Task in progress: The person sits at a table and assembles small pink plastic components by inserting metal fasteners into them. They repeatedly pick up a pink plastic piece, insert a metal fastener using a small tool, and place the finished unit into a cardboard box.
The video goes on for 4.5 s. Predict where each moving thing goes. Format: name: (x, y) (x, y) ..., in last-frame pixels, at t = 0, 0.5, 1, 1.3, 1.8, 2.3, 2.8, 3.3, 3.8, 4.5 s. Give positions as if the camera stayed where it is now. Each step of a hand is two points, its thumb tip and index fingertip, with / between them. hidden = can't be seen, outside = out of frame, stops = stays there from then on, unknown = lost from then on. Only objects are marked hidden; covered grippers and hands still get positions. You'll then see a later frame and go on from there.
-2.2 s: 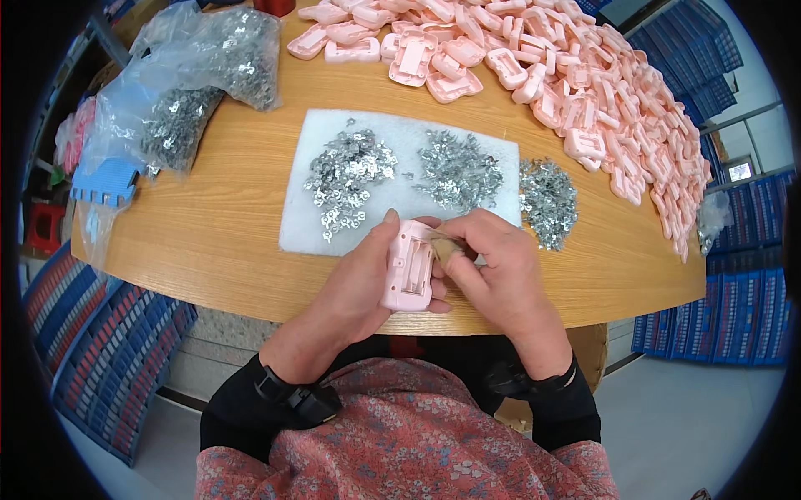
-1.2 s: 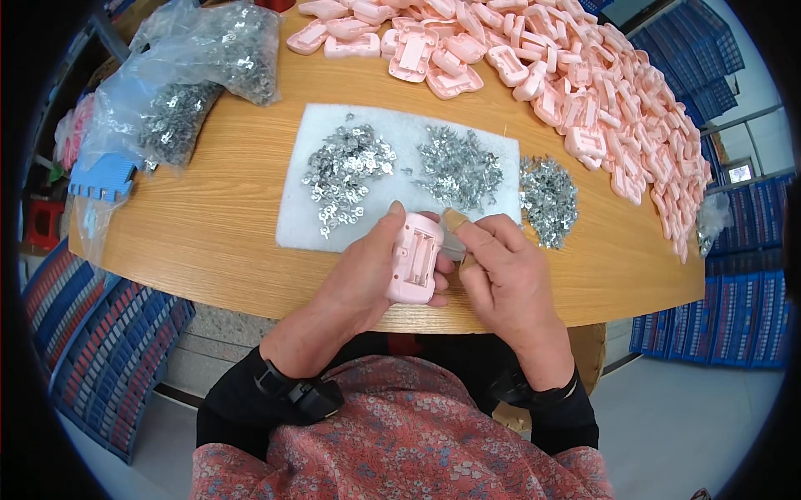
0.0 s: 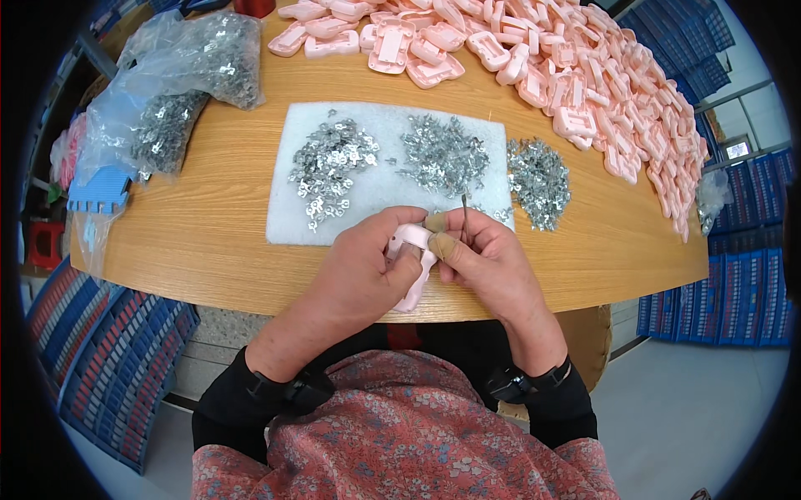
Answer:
pink plastic shell: (412, 266) (367, 253) (371, 262) (374, 270) (407, 276) (365, 279) (307, 270) (315, 263) stops
small thin metal tool: (464, 219) (458, 227) (443, 232) (451, 228) (478, 220) (437, 211) (373, 210) (399, 154) (414, 166) (409, 124)
left hand: (413, 250)/(420, 216) (375, 219)/(411, 221) (377, 233)/(420, 240) (387, 235)/(424, 245) (410, 250)/(420, 218) (378, 258)/(389, 220) (291, 235)/(331, 219) (307, 233)/(340, 215) (313, 236)/(344, 216) (317, 240)/(345, 218)
right hand: (433, 240)/(427, 231) (433, 240)/(425, 210) (414, 254)/(410, 223) (420, 254)/(416, 235) (452, 244)/(441, 223) (405, 230)/(403, 212) (379, 223)/(374, 210) (406, 169)/(406, 159) (423, 181)/(419, 166) (416, 139)/(422, 129)

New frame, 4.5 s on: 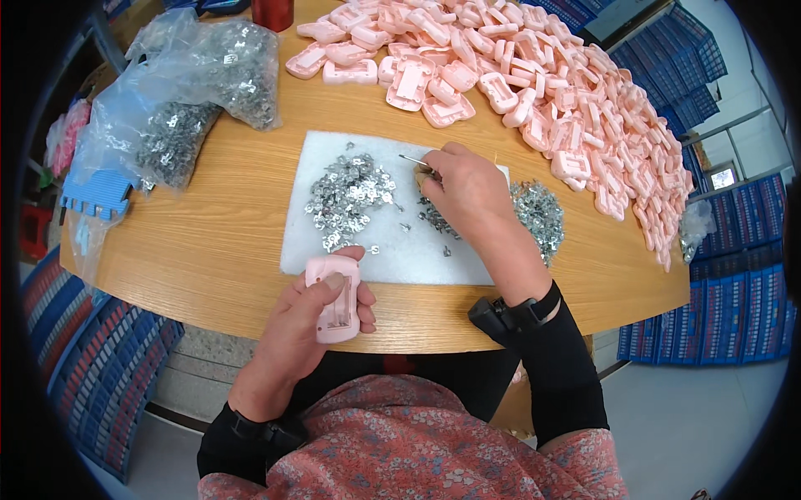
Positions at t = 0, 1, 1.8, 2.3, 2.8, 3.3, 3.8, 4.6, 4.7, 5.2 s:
pink plastic shell: (334, 299) hidden (403, 277) (401, 291) (405, 300) (419, 314) (424, 314) (389, 312) (397, 312) (547, 364)
small thin metal tool: (422, 164) (497, 235) (463, 272) (472, 270) (430, 285) (471, 265) (472, 274) (464, 283) (483, 286) hidden
small metal contact clip: hidden (480, 248) (435, 279) (434, 276) (414, 283) hidden hidden hidden hidden hidden
right hand: (428, 180)/(434, 170) (494, 253)/(493, 241) (454, 291)/(457, 269) (450, 288)/(452, 274) (435, 293)/(432, 276) (447, 283)/(435, 270) (445, 289)/(435, 279) (438, 299)/(433, 281) (455, 302)/(451, 279) (565, 369)/(562, 357)

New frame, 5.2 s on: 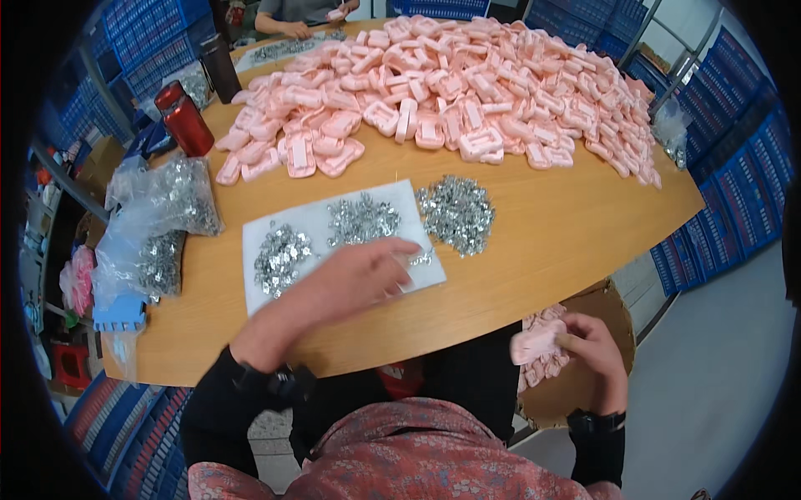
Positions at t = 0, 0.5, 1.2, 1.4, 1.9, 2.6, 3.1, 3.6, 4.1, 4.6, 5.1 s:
pink plastic shell: (340, 157) (337, 156) (362, 321) (357, 375) (333, 347) (356, 308) (362, 306) (339, 282) (380, 311) (385, 333) (388, 323)
small thin metal tool: hidden hidden (418, 296) (422, 284) (432, 258) (424, 255) (404, 292) (393, 289) (437, 296) (436, 304) (429, 290)
small metal contact clip: hidden hidden hidden hidden hidden (409, 263) (385, 298) (390, 303) (408, 322) (406, 324) (394, 299)
left hand: (404, 266)/(414, 254) (340, 173)/(330, 169) (328, 307)/(353, 309) (333, 337)/(367, 342) (336, 321)/(369, 318) (371, 294)/(380, 274) (382, 300)/(382, 270) (314, 252)/(345, 239) (370, 294)/(390, 289) (384, 295)/(419, 300) (370, 289)/(403, 285)
right hand: (558, 339)/(554, 328) (568, 338)/(566, 331) (386, 329)/(382, 298) (379, 371)/(372, 350) (426, 267)/(420, 252) (421, 269)/(418, 258) (404, 301)/(401, 286) (393, 300)/(389, 300) (418, 321)/(412, 309) (415, 322)/(410, 306) (405, 304)/(412, 299)

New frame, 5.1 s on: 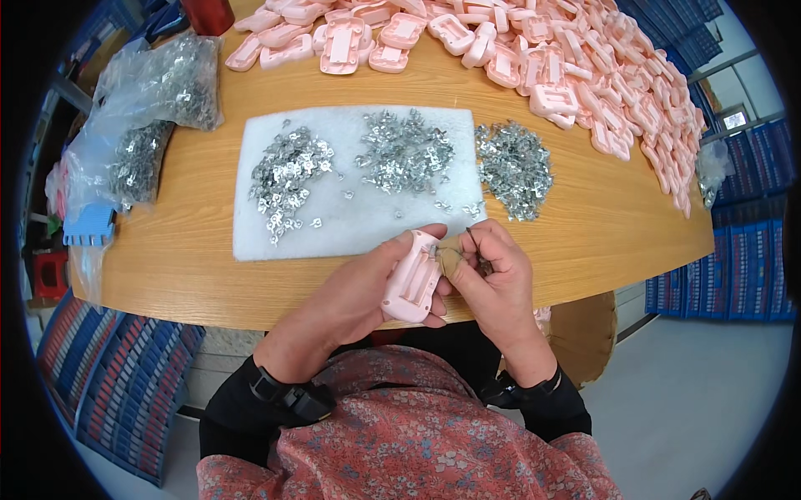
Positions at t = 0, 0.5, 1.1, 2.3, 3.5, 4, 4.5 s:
pink plastic shell: (414, 276) (420, 275) (424, 276) (374, 262) (380, 259) (408, 228) (410, 307)
small thin metal tool: (478, 252) (443, 277) (484, 269) (444, 251) (425, 280) (474, 280) (420, 230)
left hand: (403, 231)/(441, 234) (407, 232)/(441, 235) (415, 230)/(451, 236) (384, 236)/(421, 244) (390, 232)/(422, 245) (378, 205)/(397, 190) (404, 267)/(424, 251)
right hand: (445, 261)/(454, 257) (452, 283)/(448, 253) (459, 263)/(465, 231) (437, 266)/(433, 244) (419, 279)/(419, 253) (433, 297)/(449, 239) (430, 324)/(422, 293)

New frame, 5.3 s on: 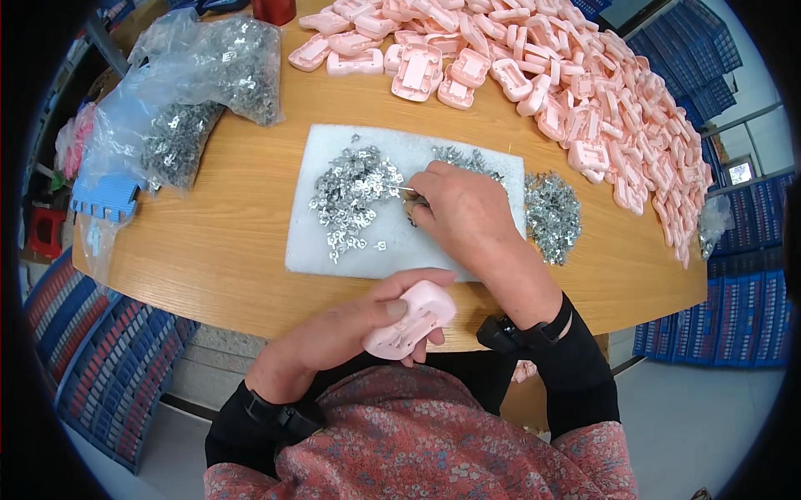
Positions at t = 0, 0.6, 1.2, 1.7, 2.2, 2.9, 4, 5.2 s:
pink plastic shell: (409, 320) (389, 277) (405, 282) (411, 295) (418, 295) (437, 308) (399, 295) (356, 298)
small thin metal tool: (411, 191) (433, 262) (480, 263) (468, 268) (458, 269) (498, 260) (467, 287) (453, 207)
left hand: (409, 303)/(443, 281) (418, 270)/(417, 235) (401, 241)/(432, 233) (395, 244)/(442, 252) (403, 242)/(449, 253) (427, 268)/(442, 253) (396, 256)/(437, 265) (357, 282)/(380, 267)
right hand: (421, 209)/(421, 195) (450, 286)/(447, 266) (463, 282)/(458, 270) (450, 282)/(449, 264) (456, 284)/(458, 266) (464, 282)/(452, 271) (452, 298)/(451, 279) (453, 216)/(451, 202)

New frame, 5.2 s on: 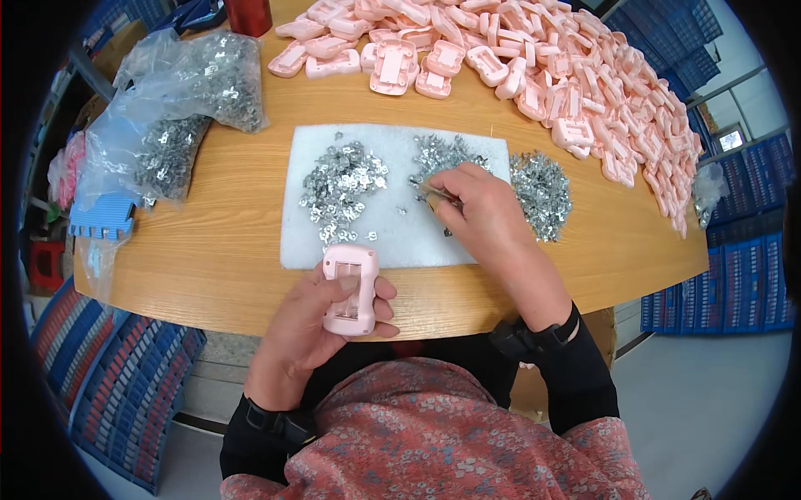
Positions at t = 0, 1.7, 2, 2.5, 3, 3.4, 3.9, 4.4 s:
pink plastic shell: (350, 290) (396, 250) (408, 227) (388, 235) (444, 322) (441, 264) (436, 244) (428, 257)
small thin metal tool: (438, 192) (514, 221) (498, 210) (502, 214) (492, 211) (514, 213) (498, 263) (493, 256)
small metal contact clip: hidden (433, 253) (440, 247) (423, 311) (439, 297) (451, 285) (466, 271) (460, 275)
left hand: (350, 273)/(372, 258) (430, 255)/(422, 223) (433, 240)/(426, 213) (423, 245)/(411, 215) (442, 321)/(446, 304) (437, 270)/(448, 248) (464, 273)/(459, 243) (457, 282)/(453, 245)
right hand: (440, 202)/(436, 188) (515, 241)/(512, 225) (498, 227)/(495, 209) (491, 214)/(494, 202) (488, 217)/(488, 200) (499, 232)/(497, 218) (484, 278)/(481, 259) (470, 277)/(465, 275)

